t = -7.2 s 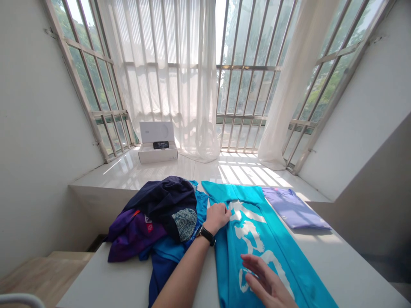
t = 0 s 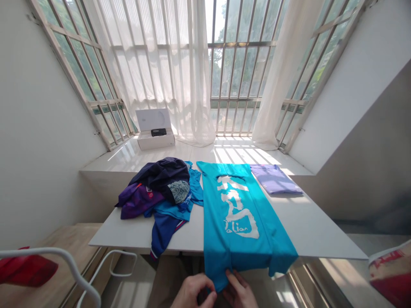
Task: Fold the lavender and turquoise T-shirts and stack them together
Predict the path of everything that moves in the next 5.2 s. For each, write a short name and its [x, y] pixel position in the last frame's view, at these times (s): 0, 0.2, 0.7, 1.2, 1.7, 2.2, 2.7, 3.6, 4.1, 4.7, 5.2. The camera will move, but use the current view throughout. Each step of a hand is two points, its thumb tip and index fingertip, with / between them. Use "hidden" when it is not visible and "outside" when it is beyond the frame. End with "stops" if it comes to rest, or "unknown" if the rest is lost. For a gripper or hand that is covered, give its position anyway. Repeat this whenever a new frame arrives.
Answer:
turquoise T-shirt with white lettering: [239, 217] [239, 218] [238, 220] [238, 221] [239, 225] [242, 234] [247, 250] [239, 218] [236, 215] [232, 195] [232, 196]
left hand: [217, 296]/[216, 299] [216, 293]/[210, 298] [222, 270]/[219, 262] [220, 277]/[221, 271] [218, 284]/[219, 277] unknown
right hand: [226, 271]/[227, 273] [226, 272]/[226, 273] [241, 280]/[245, 273] [295, 264]/[289, 259] [284, 279]/[280, 282] unknown

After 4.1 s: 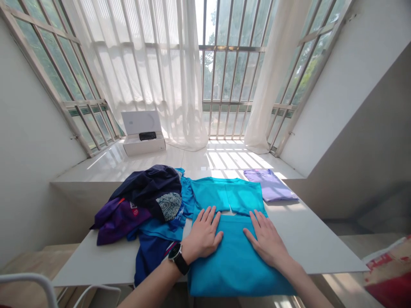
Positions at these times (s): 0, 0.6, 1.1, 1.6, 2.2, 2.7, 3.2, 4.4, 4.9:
turquoise T-shirt with white lettering: [234, 229] [229, 206] [229, 207] [229, 206] [228, 203] [230, 207] [232, 217] [234, 222] [234, 232]
left hand: [225, 232]/[222, 212] [220, 204]/[217, 190] [229, 215]/[223, 198] [227, 216]/[221, 199] [228, 223]/[222, 202] [233, 229]/[228, 207] [227, 231]/[225, 207] [230, 278]/[227, 239] [194, 277]/[215, 257]
right hand: [244, 228]/[248, 212] [238, 202]/[242, 191] [243, 214]/[245, 200] [245, 212]/[246, 201] [244, 224]/[246, 207] [243, 224]/[245, 208] [248, 232]/[250, 215] [265, 253]/[260, 231] [285, 285]/[272, 262]

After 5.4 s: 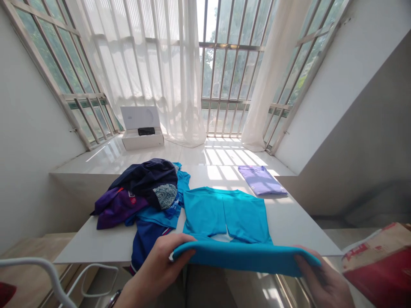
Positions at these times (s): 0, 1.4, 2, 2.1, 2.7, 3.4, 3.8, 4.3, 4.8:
turquoise T-shirt with white lettering: [230, 229] [222, 219] [214, 192] [214, 192] [211, 187] stops
left hand: [193, 249]/[197, 249] [207, 219]/[204, 212] [213, 205]/[217, 198] [213, 206]/[217, 196] [214, 204]/[215, 192] [202, 223]/[207, 209] [197, 214]/[202, 207] [195, 207]/[201, 206] [199, 198]/[201, 200]
right hand: [297, 259]/[291, 253] [237, 222]/[238, 217] [222, 183]/[223, 178] [225, 179]/[225, 177] [211, 190]/[214, 196] stops

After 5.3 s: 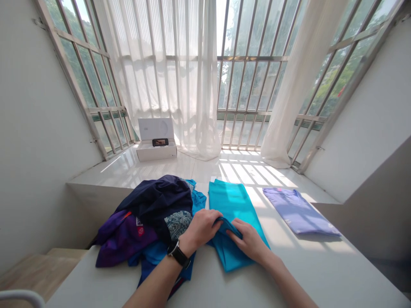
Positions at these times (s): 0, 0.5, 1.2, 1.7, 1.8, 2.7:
left hand: [222, 221]/[223, 220] [219, 249]/[224, 251] [227, 275]/[232, 262] [228, 266]/[232, 258] [229, 260]/[232, 257] [234, 247]/[228, 242]
right hand: [228, 230]/[233, 238] [235, 216]/[240, 224] [242, 210]/[242, 216] [242, 211]/[243, 217] [242, 211]/[243, 216] [245, 210]/[241, 210]

